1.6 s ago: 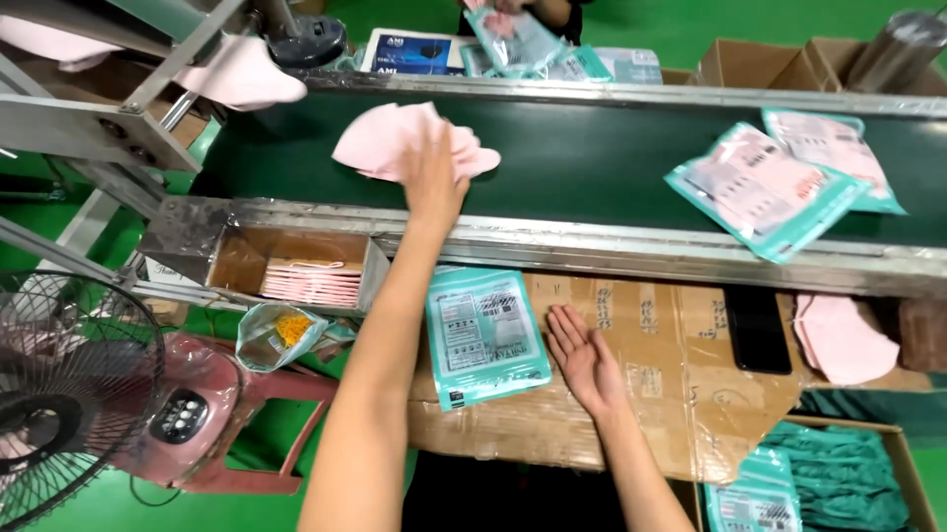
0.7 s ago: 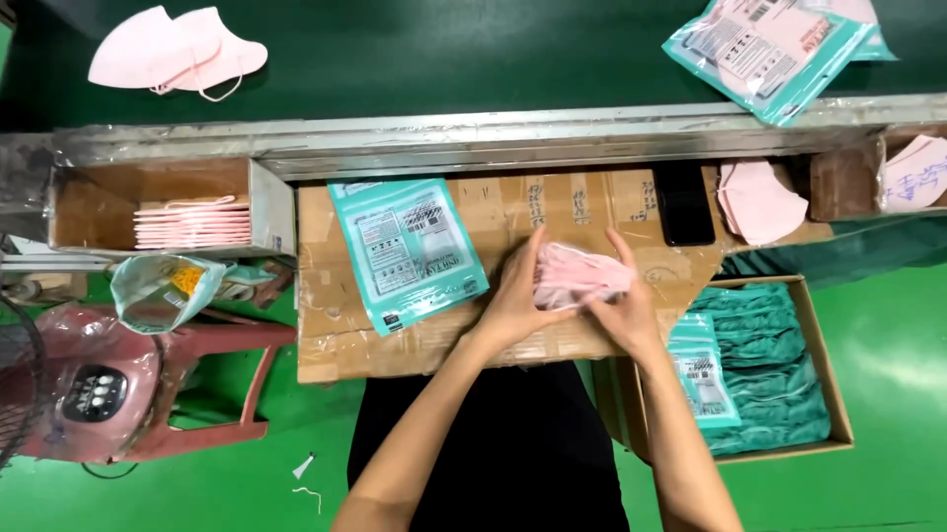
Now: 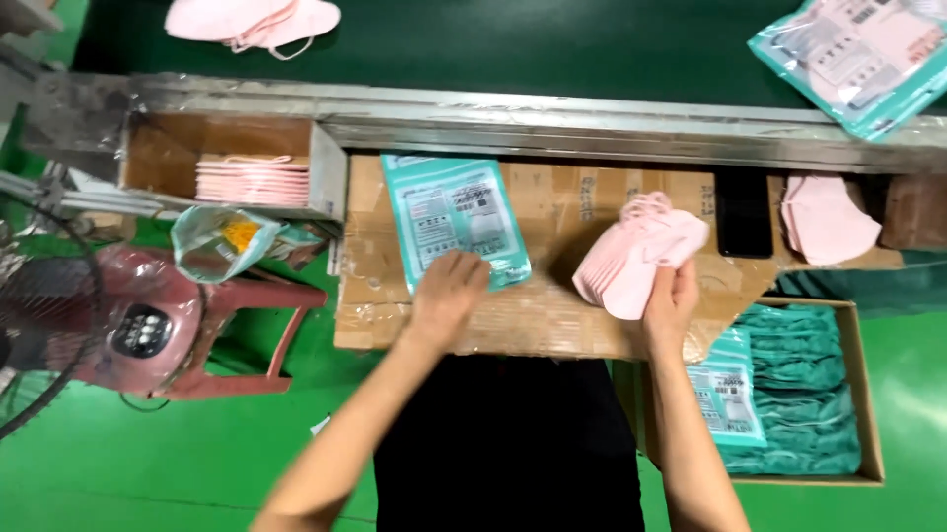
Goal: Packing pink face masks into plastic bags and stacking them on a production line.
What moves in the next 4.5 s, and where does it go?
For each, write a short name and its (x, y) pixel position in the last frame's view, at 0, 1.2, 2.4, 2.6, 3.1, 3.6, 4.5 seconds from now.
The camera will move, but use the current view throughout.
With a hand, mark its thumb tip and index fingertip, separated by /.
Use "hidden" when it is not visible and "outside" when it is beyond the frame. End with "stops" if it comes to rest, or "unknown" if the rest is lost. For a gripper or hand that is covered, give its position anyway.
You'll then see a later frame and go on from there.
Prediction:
stack of pink face masks: (639, 259) (537, 233) (583, 321) (573, 309) (576, 303) (568, 290) (763, 12)
teal plastic zip bag: (456, 222) (474, 175) (581, 310) (576, 299) (567, 294) (573, 283) (758, 18)
stack of pink face masks: (249, 19) (249, 19) (249, 19) (249, 19) (249, 19) (249, 19) (659, 226)
left hand: (481, 289)/(486, 275) (509, 257)/(502, 246) (527, 264)/(525, 258) (538, 268)/(538, 263) (567, 286)/(562, 274) (561, 251)/(558, 248) (640, 241)/(668, 217)
right hand: (661, 264)/(660, 244) (569, 262)/(566, 244) (660, 267)/(661, 267) (639, 274)/(640, 273) (601, 299)/(606, 288) (613, 292)/(610, 288) (671, 247)/(713, 192)

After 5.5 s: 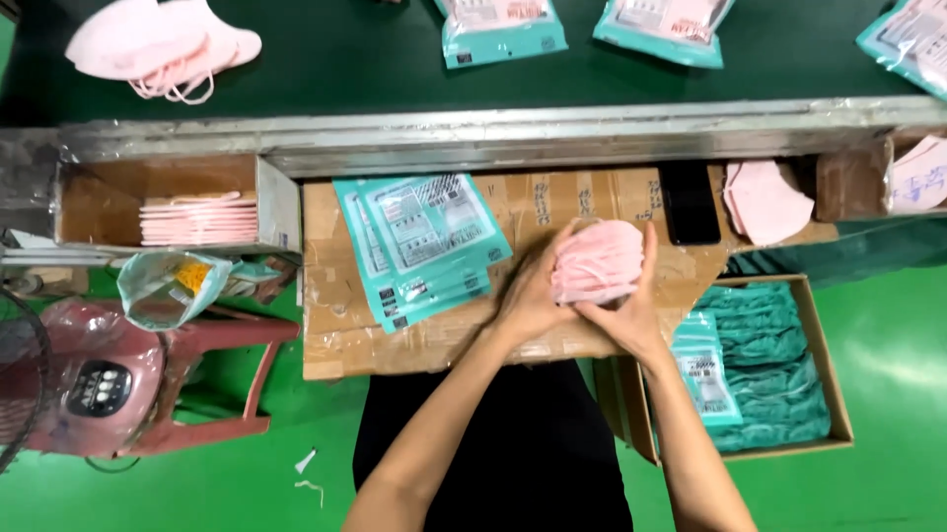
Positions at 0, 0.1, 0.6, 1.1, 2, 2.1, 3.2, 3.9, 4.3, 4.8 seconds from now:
stack of pink face masks: (598, 262) (589, 275) (594, 255) (502, 286) (510, 219) (508, 227) (505, 303) (558, 300) (511, 83) (511, 83)
teal plastic zip bag: (436, 229) (436, 229) (426, 237) (419, 240) (503, 218) (509, 225) (499, 294) (536, 289) (512, 83) (512, 83)
bundle of empty teal bags: (703, 369) (703, 369) (703, 369) (703, 369) (703, 369) (703, 369) (703, 369) (703, 369) (703, 369) (680, 379)
left hand: (580, 305)/(563, 227) (578, 302)/(554, 221) (459, 272)/(461, 258) (453, 251)/(452, 245) (559, 332)/(553, 307) (574, 360)/(573, 335) (486, 280)/(481, 274) (547, 273)/(544, 270) (470, 59)/(447, 36) (656, 391)/(670, 368)
right hand: (580, 302)/(655, 225) (581, 304)/(649, 229) (616, 252)/(611, 237) (509, 261)/(513, 254) (551, 269)/(542, 267) (551, 267)/(545, 264) (556, 301)/(559, 287) (585, 297)/(581, 292) (789, 381)/(791, 380) (717, 394)/(726, 394)

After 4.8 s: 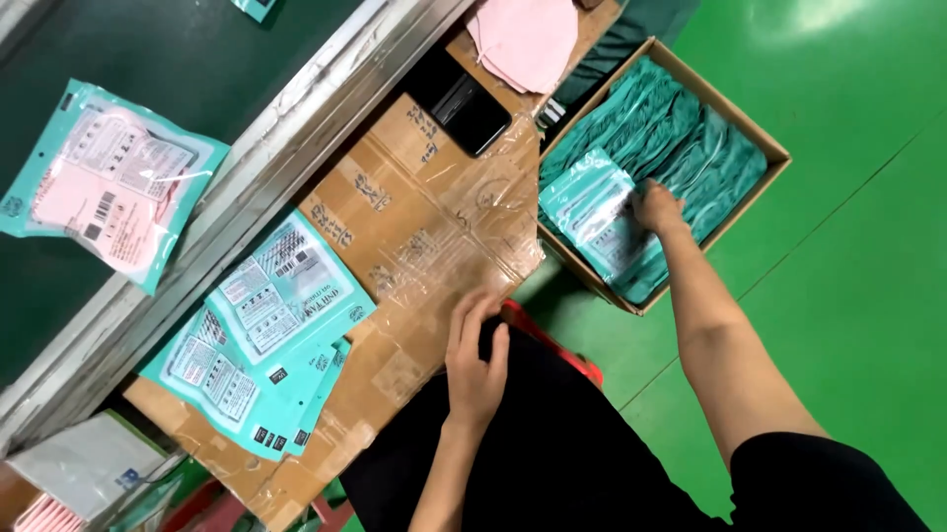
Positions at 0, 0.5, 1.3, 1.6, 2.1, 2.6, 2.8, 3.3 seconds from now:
bundle of empty teal bags: (595, 211) (647, 251) (383, 522) (342, 521) (221, 451) (262, 336) (253, 340) (239, 359)
left hand: (503, 324)/(496, 296) (549, 327)/(513, 271) outside outside outside/(138, 511) (198, 375)/(196, 355) (198, 375)/(178, 364) (173, 406)/(151, 390)
right hand: (633, 198)/(643, 188) (703, 247)/(703, 234) outside outside (297, 269)/(288, 234) (283, 303)/(238, 264) (288, 284)/(241, 274) (294, 277)/(292, 273)

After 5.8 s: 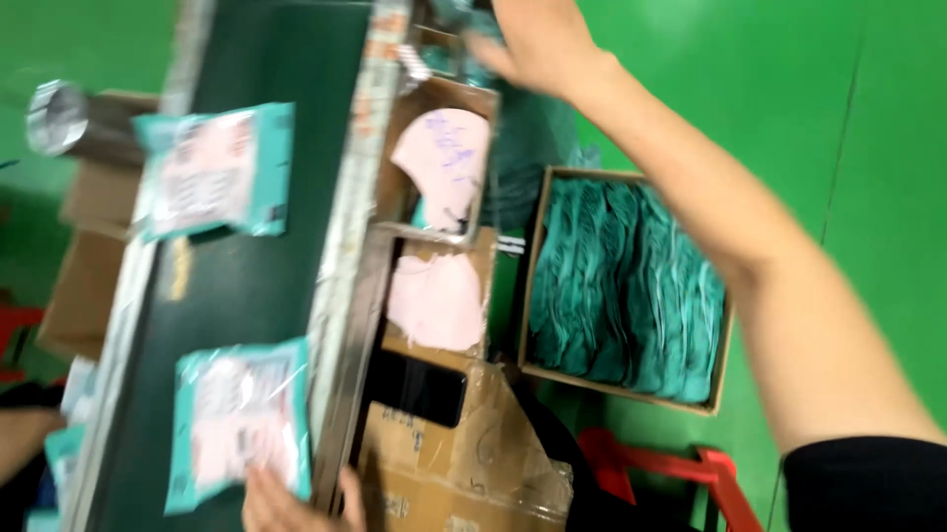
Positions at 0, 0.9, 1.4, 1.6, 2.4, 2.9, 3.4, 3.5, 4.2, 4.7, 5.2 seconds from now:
stack of pink face masks: outside outside outside outside (393, 507) (415, 501) (402, 507) (393, 473) outside outside outside
large cardboard bin with green cover: (525, 103) (419, 72) (427, 71) hidden hidden hidden hidden hidden hidden hidden outside
left hand: (339, 465)/(259, 472) outside outside outside outside outside outside outside outside outside outside
right hand: (474, 17)/(492, 12) (471, 66)/(482, 59) (463, 131)/(465, 115) (454, 122)/(462, 116) outside outside outside/(384, 525) (393, 528)/(374, 514) outside outside outside

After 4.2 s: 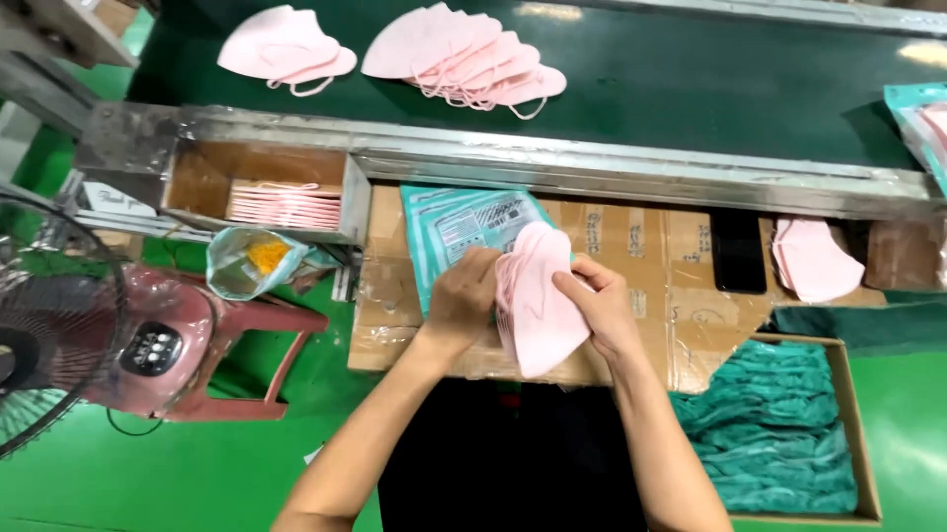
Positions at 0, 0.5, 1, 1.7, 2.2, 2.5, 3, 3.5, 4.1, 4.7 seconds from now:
bundle of empty teal bags: (459, 244) (459, 244) (459, 244) (459, 244) (459, 244) (459, 244) (459, 244) (459, 244) (500, 263) (478, 267)
stack of pink face masks: (539, 299) (604, 309) (602, 267) (617, 330) (578, 369) (579, 368) (621, 375) (607, 323) outside outside
teal plastic zip bag: (481, 236) (580, 212) (523, 223) (600, 326) (579, 354) (579, 353) (621, 370) (613, 307) outside outside
teal plastic zip bag: hidden hidden hidden hidden hidden hidden hidden hidden (523, 269) (486, 270)
left hand: (497, 273)/(501, 264) (547, 276)/(529, 246) (564, 294)/(551, 278) (511, 313)/(528, 299) (502, 318)/(517, 318) (501, 325)/(510, 328) (565, 350)/(563, 347) (489, 258)/(494, 237) (405, 267)/(382, 247) (412, 234)/(401, 226)
right hand: (554, 278)/(554, 270) (627, 281)/(642, 260) (599, 316)/(591, 289) (682, 349)/(717, 328) (663, 339)/(662, 343) (627, 349)/(628, 350) (625, 369)/(635, 359) (631, 332)/(646, 284) (583, 237)/(579, 228) (537, 242)/(542, 218)

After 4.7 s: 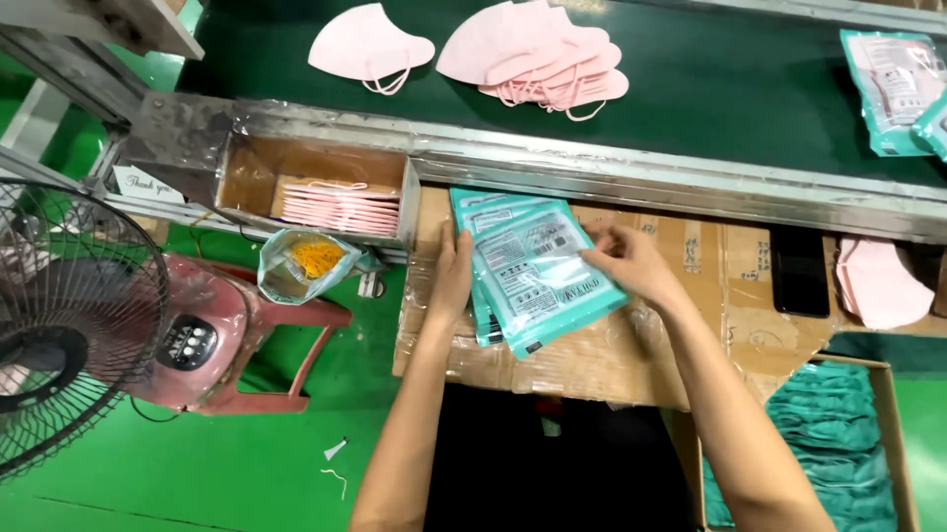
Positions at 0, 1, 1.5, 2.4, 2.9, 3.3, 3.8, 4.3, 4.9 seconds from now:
bundle of empty teal bags: (530, 269) (558, 261) (564, 256) stops
stack of pink face masks: (530, 56) (530, 56) (545, 31) (692, 316) (695, 292) (557, 261) (592, 300) (642, 331) (652, 259)
teal plastic zip bag: (545, 275) (543, 247) (578, 244) (578, 244) (556, 248) (502, 219) (576, 245) (643, 244) (675, 264)
left hand: (462, 230)/(447, 220) (485, 237)/(463, 218) (603, 71)/(606, 54) (687, 353)/(669, 265) (561, 266)/(565, 254) (537, 240)/(541, 223) (568, 272)/(570, 261) (610, 285)/(589, 256) (706, 390)/(700, 359)
right hand: (587, 248)/(592, 224) (599, 217)/(578, 208) (657, 281)/(641, 266) (681, 350)/(750, 284) (731, 297)/(738, 271) (601, 251)/(590, 238) (621, 284)/(625, 278) (681, 305)/(702, 279) (682, 333)/(672, 328)

